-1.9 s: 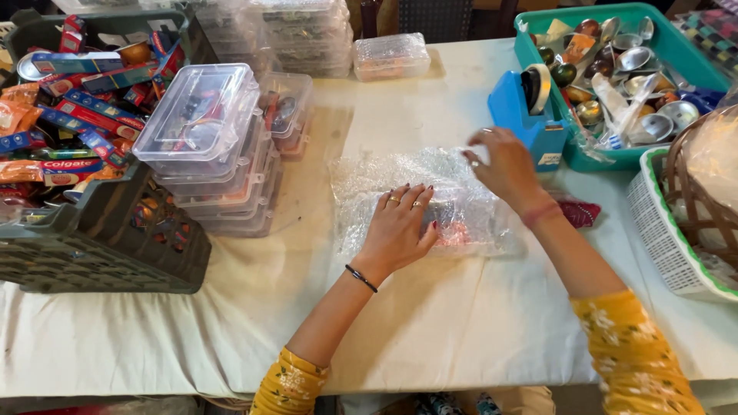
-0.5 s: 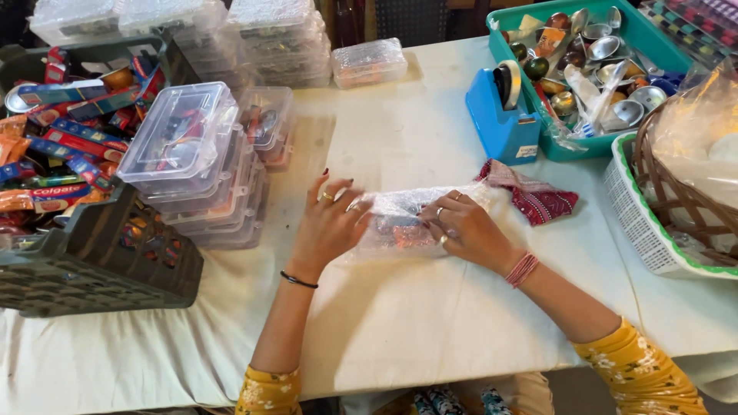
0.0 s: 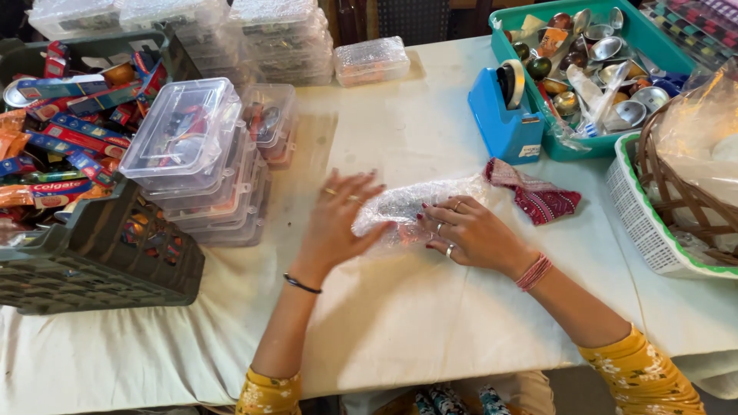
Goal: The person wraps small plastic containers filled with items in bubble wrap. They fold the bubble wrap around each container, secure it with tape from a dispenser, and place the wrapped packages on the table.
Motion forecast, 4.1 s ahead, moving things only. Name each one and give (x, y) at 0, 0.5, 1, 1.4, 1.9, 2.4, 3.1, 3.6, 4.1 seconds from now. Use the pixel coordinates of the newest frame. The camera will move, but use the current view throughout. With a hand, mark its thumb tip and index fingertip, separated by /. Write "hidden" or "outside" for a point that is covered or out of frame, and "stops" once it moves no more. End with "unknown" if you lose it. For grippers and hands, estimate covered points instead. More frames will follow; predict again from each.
clear plastic container with items: (406, 222) (408, 204) (405, 201) (403, 200) stops
bubble wrap sheet: (409, 211) (402, 197) (399, 196) stops
left hand: (387, 218)/(376, 192) (422, 235)/(414, 212) (423, 233)/(414, 209) (421, 228)/(410, 209) (418, 227)/(409, 207) (418, 228)/(409, 208) (418, 227)/(409, 206) (419, 227)/(407, 210) (419, 226)/(404, 212)
right hand: (431, 247)/(424, 221) (441, 223)/(428, 207) (530, 100)/(543, 103) (534, 104)/(535, 106) (545, 104)/(544, 107) (537, 128)/(537, 130) (472, 172)/(465, 170) (410, 195)/(411, 193) (420, 206)/(431, 181)

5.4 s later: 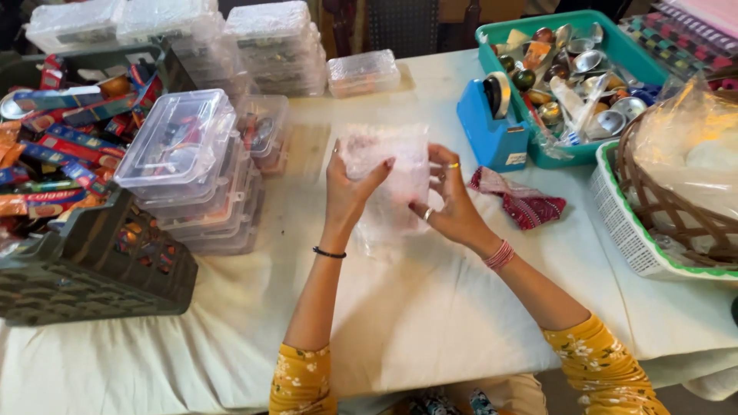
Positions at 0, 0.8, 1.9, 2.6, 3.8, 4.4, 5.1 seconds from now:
clear plastic container with items: (389, 184) (384, 195) (390, 199) (393, 197) (392, 200) (394, 195) (398, 200)
bubble wrap sheet: (389, 184) (384, 195) (390, 199) (393, 197) (392, 200) (394, 195) (398, 200)
left hand: (392, 163)/(377, 142) (378, 155)/(380, 147) (383, 171)/(393, 157) (379, 161)/(387, 151) (380, 170)/(390, 158) (380, 183)/(388, 159) (390, 191)/(395, 169)
right hand: (410, 203)/(430, 144) (394, 168)/(389, 157) (404, 153)/(409, 149) (400, 170)/(401, 157) (405, 186)/(403, 167) (515, 94)/(514, 93) (529, 114)/(526, 112)

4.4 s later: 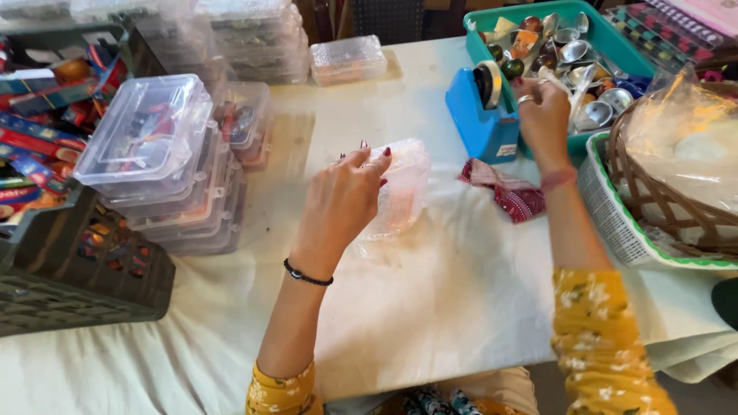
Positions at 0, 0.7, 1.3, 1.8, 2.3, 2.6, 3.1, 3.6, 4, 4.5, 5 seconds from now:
clear plastic container with items: (391, 191) (395, 197) (403, 195) (403, 198) (402, 197) (401, 195) (404, 195) (392, 181) (343, 144) (429, 175) (398, 184)
bubble wrap sheet: (391, 191) (395, 197) (403, 195) (403, 198) (402, 197) (401, 195) (404, 195) (392, 181) (355, 142) (439, 163) (401, 172)
left hand: (377, 179)/(385, 154) (387, 187)/(392, 165) (399, 194)/(402, 172) (398, 195)/(399, 173) (401, 197)/(400, 178) (402, 200)/(401, 182) (404, 201)/(401, 181) (392, 190)/(382, 144) (317, 160)/(292, 151) (399, 227)/(399, 186) (361, 118)/(378, 127)
right hand: (511, 91)/(510, 89) (523, 112)/(521, 110) (483, 157)/(479, 159) (417, 169)/(411, 163) (412, 167)/(405, 136) (409, 159)/(410, 153) (405, 162)/(416, 132) (406, 193)/(413, 153) (363, 240)/(365, 217) (488, 138)/(469, 128) (411, 145)/(411, 143)

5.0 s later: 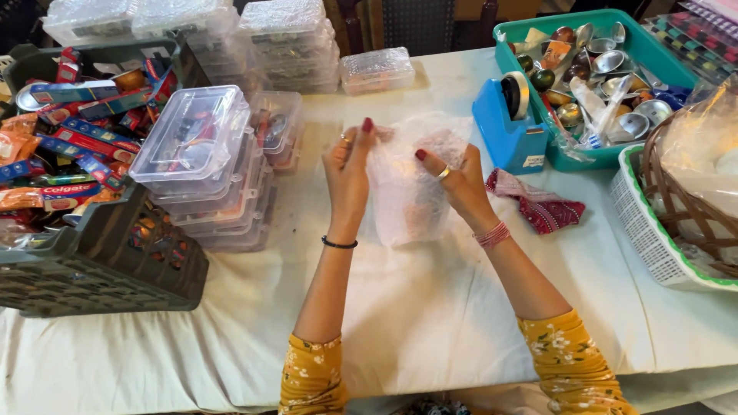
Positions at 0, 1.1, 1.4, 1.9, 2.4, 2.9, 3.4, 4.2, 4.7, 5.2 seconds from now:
bubble wrap sheet: (413, 179) (409, 190) (410, 189) (412, 190) (406, 196) (406, 198) (406, 196) (409, 198) stops
left hand: (374, 129)/(391, 137) (405, 165)/(409, 155) (411, 160)/(394, 146) (409, 160)/(410, 144) (392, 160)/(397, 148) (405, 163)/(402, 146) (400, 166)/(399, 150) (395, 180)/(398, 157) stops
right hand: (422, 153)/(424, 151) (421, 161)/(428, 148) (424, 146)/(431, 140) (433, 143)/(441, 140) (409, 169)/(407, 155) (424, 156)/(419, 149) (420, 160)/(416, 148) (526, 97)/(525, 94) (541, 106)/(536, 109) (530, 159)/(524, 164)

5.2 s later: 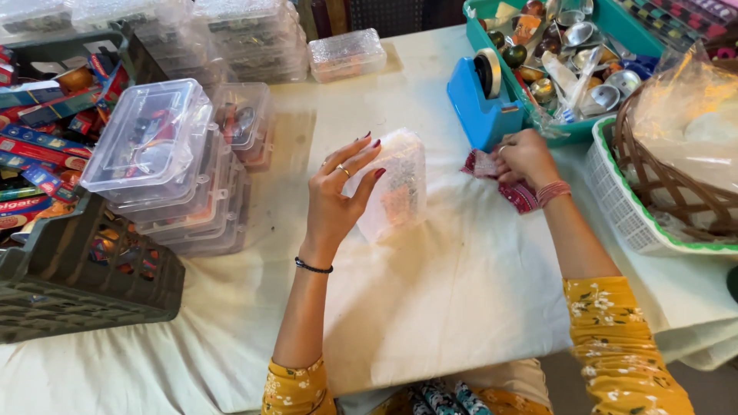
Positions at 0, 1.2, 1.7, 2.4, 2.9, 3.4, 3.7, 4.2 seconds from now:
clear plastic container with items: (391, 187) (396, 188) (404, 182) (415, 189) (405, 192) (395, 188) (392, 197) (378, 170)
bubble wrap sheet: (391, 187) (396, 188) (404, 182) (415, 189) (405, 192) (395, 188) (392, 197) (378, 170)
left hand: (378, 171)/(377, 146) (400, 175)/(396, 156) (414, 179)/(404, 166) (417, 194)/(421, 168) (405, 194)/(405, 167) (396, 190)/(396, 161) (388, 193)/(384, 158) (425, 199)/(427, 167)
right hand: (506, 142)/(500, 148) (411, 141)/(411, 162) (425, 147)/(425, 170) (451, 183)/(439, 199) (427, 209)/(427, 160) (410, 193)/(408, 183) (412, 209)/(403, 193) (435, 150)/(440, 134)

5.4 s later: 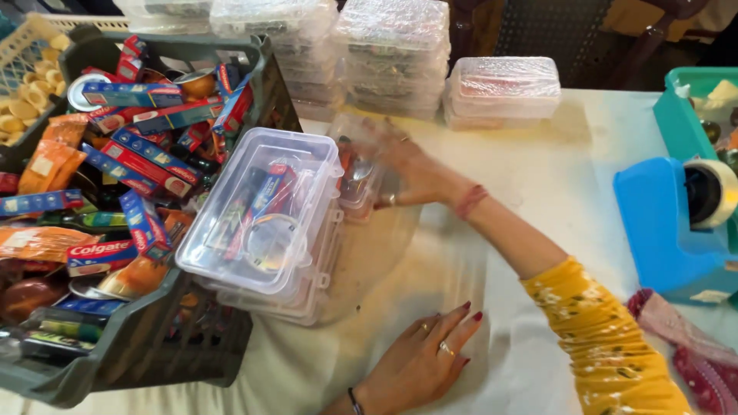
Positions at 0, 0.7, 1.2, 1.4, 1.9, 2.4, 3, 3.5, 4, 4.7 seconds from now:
clear plastic container with orange packet: (360, 167) (474, 288) (530, 340) (531, 356) (536, 358) (543, 359) outside stops
bubble wrap sheet: hidden hidden hidden hidden hidden outside (525, 375) (598, 284) (582, 288) (540, 299)
left hand: (462, 362)/(473, 317) outside outside outside outside outside (503, 362)/(489, 296) outside unknown
right hand: (375, 189)/(361, 134) (522, 300)/(496, 280) (529, 347)/(530, 330) (528, 354)/(529, 337) (526, 357)/(526, 338) (525, 359)/(526, 338) (543, 414)/(542, 327) (626, 312)/(618, 283) (624, 307)/(608, 296) (581, 298)/(563, 283)

